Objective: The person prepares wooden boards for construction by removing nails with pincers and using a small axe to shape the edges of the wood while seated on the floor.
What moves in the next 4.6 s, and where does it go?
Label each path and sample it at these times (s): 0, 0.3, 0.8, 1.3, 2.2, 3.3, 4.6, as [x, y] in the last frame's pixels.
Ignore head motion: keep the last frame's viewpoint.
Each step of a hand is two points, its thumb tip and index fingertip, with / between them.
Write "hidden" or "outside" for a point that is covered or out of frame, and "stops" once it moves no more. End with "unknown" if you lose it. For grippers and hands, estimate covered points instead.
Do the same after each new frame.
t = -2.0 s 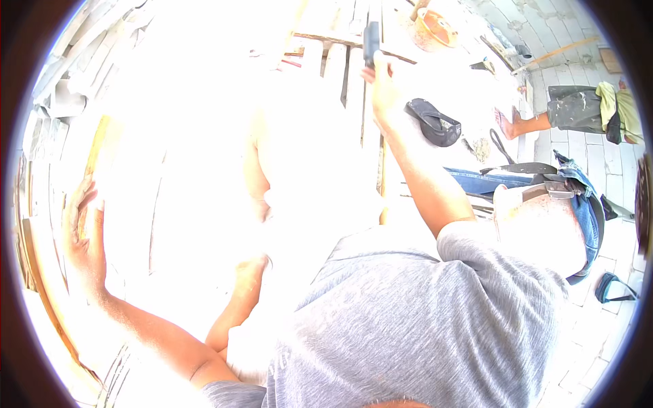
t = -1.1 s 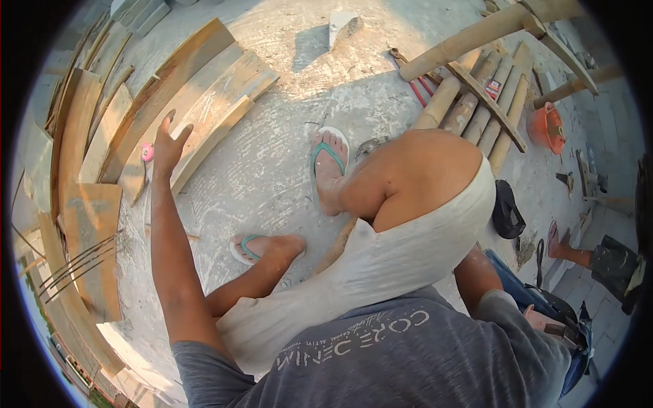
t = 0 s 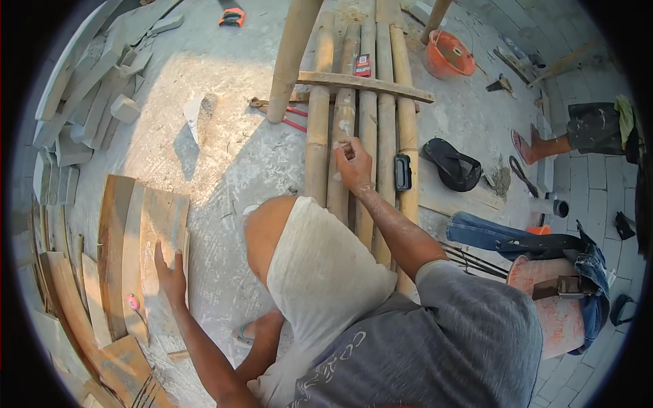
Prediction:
small axe with wooden handle: hidden hidden hidden hidden hidden [222, 225] [124, 227]
wide cement-stained wooden board: [163, 235] [163, 235] [163, 235] [163, 235] [163, 235] [183, 253] [130, 316]
narrow wooden strip: [186, 260] [186, 260] [186, 260] [186, 260] [186, 260] [202, 277] [145, 307]
left hand: [177, 250]/[158, 238] [172, 127]/[150, 82] outside outside outside [168, 266]/[149, 254] [107, 310]/[96, 307]
right hand: [335, 147]/[336, 142] [345, 118]/[349, 115] [347, 122]/[349, 122] [457, 48]/[449, 46] [397, 126]/[390, 121] [241, 241]/[238, 225] [161, 266]/[159, 250]

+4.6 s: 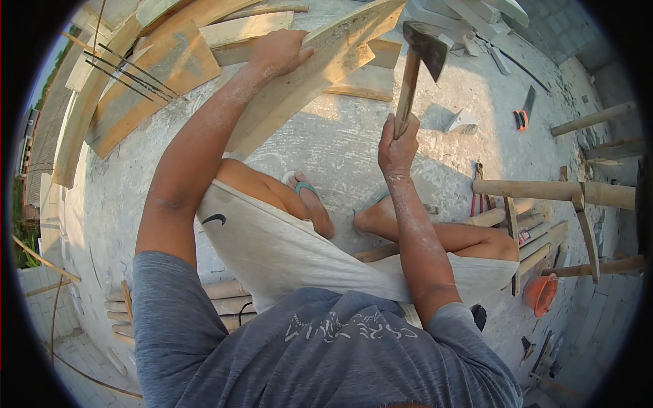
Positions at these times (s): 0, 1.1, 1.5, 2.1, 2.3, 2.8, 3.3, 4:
small axe with wooden handle: [410, 80] [429, 86] [364, 89] [384, 76] [389, 83] [370, 141] [363, 163] [363, 163]
wide cement-stained wooden board: [301, 73] [287, 48] [287, 31] [284, 32] [260, 21] [260, 14] [299, 28] [324, 33]
narrow wooden strip: [311, 92] [312, 86] [290, 97] [259, 61] [250, 51] [230, 29] stops
left hand: [314, 48]/[307, 33] [278, 17]/[270, 19] [287, 14]/[272, 5] outside [231, 0]/[240, 9] [221, 17]/[234, 22] [255, 23]/[268, 21] [271, 42]/[277, 47]
right hand: [391, 120]/[403, 117] [390, 122]/[397, 119] [357, 126]/[365, 124] [369, 109]/[372, 116] [371, 117]/[373, 128] [361, 150]/[376, 140] [362, 97]/[400, 80] [545, 150]/[540, 154]

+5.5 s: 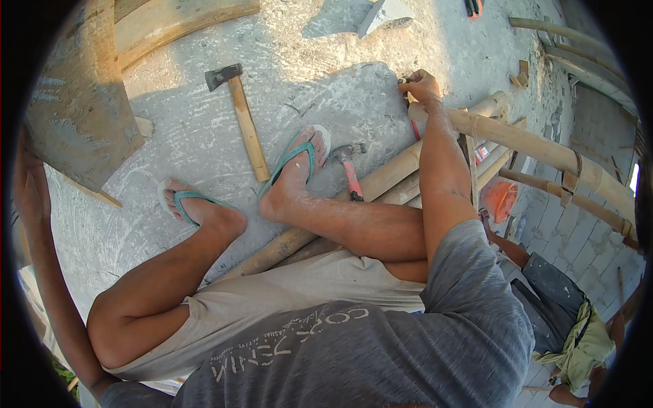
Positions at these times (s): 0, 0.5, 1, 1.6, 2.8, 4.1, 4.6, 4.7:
wide cement-stained wooden board: hidden [87, 97] [82, 102] [95, 50] [112, 51] hidden [47, 291] [46, 269]
red-handled pincers: [411, 104] [413, 110] [359, 3] [270, 111] [198, 194] [264, 288] [208, 274] [205, 245]
right hand: [402, 86]/[410, 80] [401, 101]/[402, 89] [380, 2]/outside [259, 91]/[262, 78] [176, 150]/[190, 120] [257, 186]/[253, 171] [233, 208]/[232, 190] [225, 194]/[230, 182]

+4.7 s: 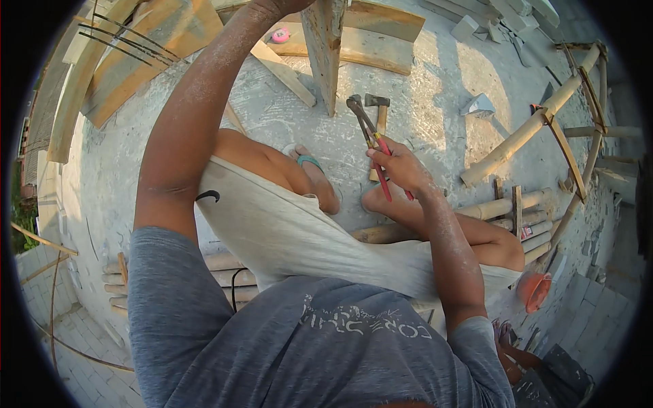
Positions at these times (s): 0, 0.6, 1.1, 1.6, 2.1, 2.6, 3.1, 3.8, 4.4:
wide cement-stained wooden board: [324, 43] [293, 43] [247, 40] [285, 40] [263, 27] [273, 27] [257, 32] [258, 32] [245, 37]
red-handled pincers: [373, 140] [350, 117] [345, 140] [345, 108] [350, 116] [345, 107] [323, 114] [330, 101] [328, 139]
right hand: [370, 149]/[371, 149] [353, 133]/[351, 115] [346, 150]/[346, 149] [352, 124]/[348, 107] [351, 132]/[351, 123] [350, 125]/[348, 111] [330, 129]/[334, 126] [331, 118]/[337, 122] [328, 140]/[328, 144]

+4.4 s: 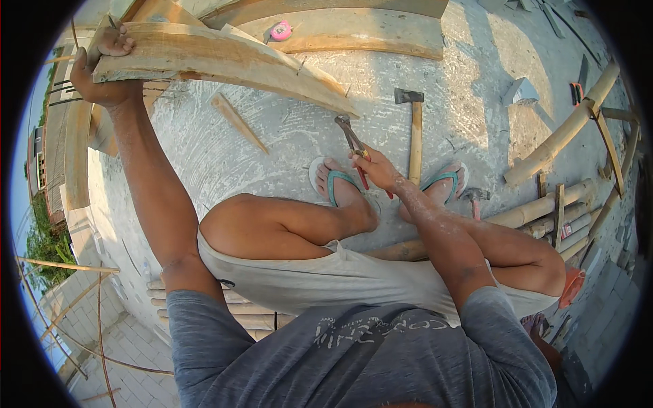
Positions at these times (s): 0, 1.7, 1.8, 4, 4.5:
small axe with wooden handle: [415, 135] [415, 135] [415, 135] [366, 123] [375, 110]
wide cement-stained wooden board: [230, 59] [230, 56] [222, 55] [252, 73] [238, 92]
red-handled pincers: [358, 150] [363, 97] [373, 93] [454, 133] [454, 133]
left hand: [80, 59]/[110, 49] [69, 48]/[109, 39] [65, 54]/[104, 43] [137, 18]/[137, 12] [137, 15]/[141, 33]
right hand: [358, 147]/[358, 149] [359, 110]/[369, 108] [362, 106]/[373, 104] [370, 110]/[374, 119] [355, 126]/[358, 127]

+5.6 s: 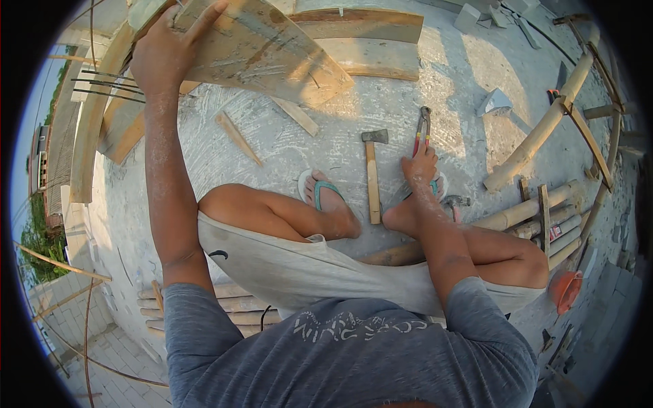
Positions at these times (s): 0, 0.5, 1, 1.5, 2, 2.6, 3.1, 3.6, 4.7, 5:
small axe with wooden handle: [372, 175] [372, 175] [372, 175] [372, 175] [372, 175] [372, 175] [372, 175] [372, 175] [371, 165] [302, 102]
wide cement-stained wooden board: [260, 51] [250, 65] [263, 67] [271, 65] [253, 58] [262, 53] [244, 67] [241, 78] [214, 126] [217, 126]
red-handled pincers: [422, 138] [413, 141] [333, 121] [330, 112] [319, 103] [321, 108] [342, 160] [348, 170] [400, 139] [400, 139]
left hand: [203, 12]/[166, 10] outside/[173, 21] outside/[187, 19] outside/[186, 12] outside outside/[197, 3] [181, 16]/[150, 28] [164, 32]/[145, 39] [143, 55]/[160, 42] [131, 39]/[150, 67]
right hand: [404, 155]/[422, 137] [406, 145]/[407, 143] [349, 134]/[345, 111] [347, 128]/[352, 128] [347, 125]/[346, 115] [339, 122]/[340, 112] [351, 171]/[351, 163] [354, 177]/[351, 166] [363, 158]/[365, 158] [325, 106]/[322, 89]

